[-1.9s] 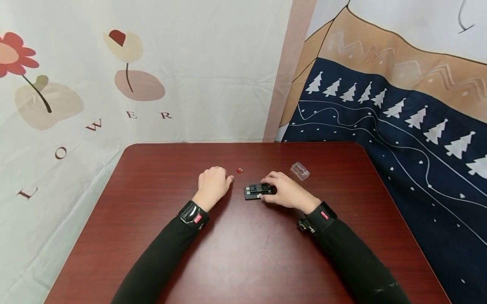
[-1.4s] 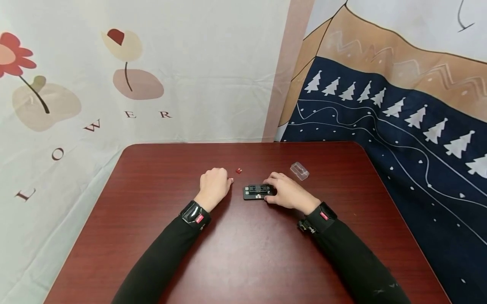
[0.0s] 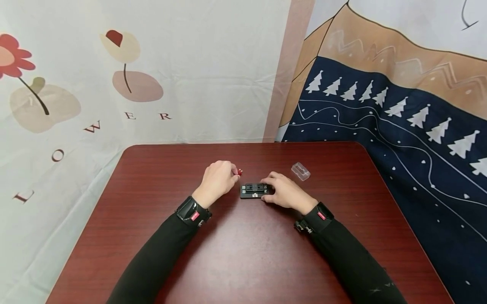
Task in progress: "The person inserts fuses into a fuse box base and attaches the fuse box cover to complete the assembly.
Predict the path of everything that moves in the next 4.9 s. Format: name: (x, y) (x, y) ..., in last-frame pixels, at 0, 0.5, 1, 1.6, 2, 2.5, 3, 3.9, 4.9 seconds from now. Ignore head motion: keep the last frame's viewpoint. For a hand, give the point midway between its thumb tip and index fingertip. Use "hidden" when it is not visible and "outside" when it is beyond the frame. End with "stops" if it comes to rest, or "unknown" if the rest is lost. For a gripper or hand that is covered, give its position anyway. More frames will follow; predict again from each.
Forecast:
small red blade fuse: (240, 174) (249, 180) (249, 183) hidden hidden hidden hidden (250, 187) (250, 187)
left hand: (238, 176) (247, 183) (247, 184) (250, 186) (251, 184) (251, 185) (251, 186) (239, 180) (223, 190)

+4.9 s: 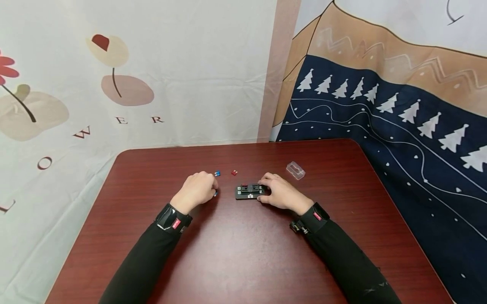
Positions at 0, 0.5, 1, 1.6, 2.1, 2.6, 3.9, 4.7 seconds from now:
small blue blade fuse: (215, 194) (216, 194) (218, 193) (226, 184) (240, 183) hidden hidden hidden
left hand: (217, 191) (216, 193) (217, 192) (223, 184) (237, 184) (244, 187) (244, 191) (245, 191)

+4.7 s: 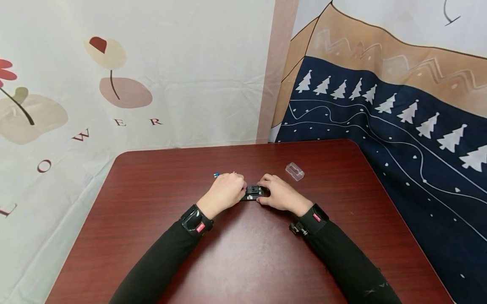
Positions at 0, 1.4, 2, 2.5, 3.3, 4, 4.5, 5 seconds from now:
left hand: (244, 192) (243, 192) (243, 193) (243, 193) (239, 185) (219, 174) stops

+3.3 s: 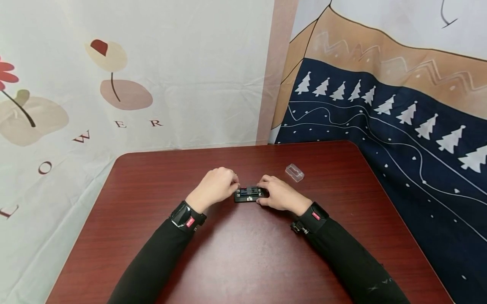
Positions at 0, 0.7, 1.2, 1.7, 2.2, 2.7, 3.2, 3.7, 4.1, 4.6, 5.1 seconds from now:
small blue blade fuse: hidden hidden hidden hidden hidden hidden hidden (237, 174) (247, 179) (252, 184) (254, 186)
left hand: (239, 186) (218, 175) (218, 176) (217, 177) (215, 178) (215, 180) (219, 175) (235, 175) (246, 179) (252, 184) (252, 186)

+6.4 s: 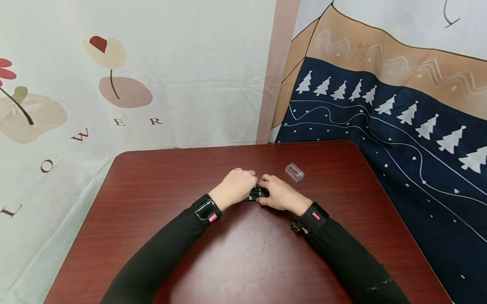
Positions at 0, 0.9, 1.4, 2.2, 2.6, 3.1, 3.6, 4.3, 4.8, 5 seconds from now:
small red blade fuse: (234, 174) (234, 174) (234, 174) (234, 174) (234, 174) (234, 174) (235, 174) (242, 174) (252, 178) (253, 183)
left hand: (254, 186) (252, 186) (251, 180) (233, 174) (233, 174) (232, 175) (232, 177) (240, 175) (251, 181) (251, 184)

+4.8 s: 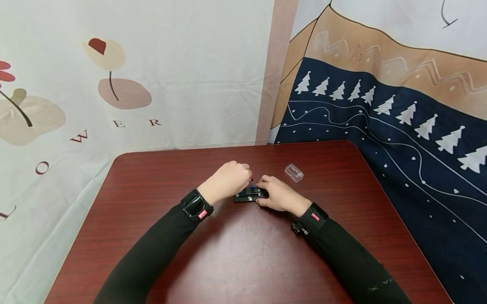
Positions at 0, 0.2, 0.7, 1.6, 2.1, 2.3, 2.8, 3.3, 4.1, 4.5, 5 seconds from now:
small red blade fuse: (251, 179) (252, 183) (253, 188) hidden hidden hidden hidden hidden (254, 192) stops
left hand: (250, 182) (250, 184) (250, 189) (251, 191) (251, 192) (252, 191) (253, 191) (252, 192) (240, 192) (240, 199) (239, 199)

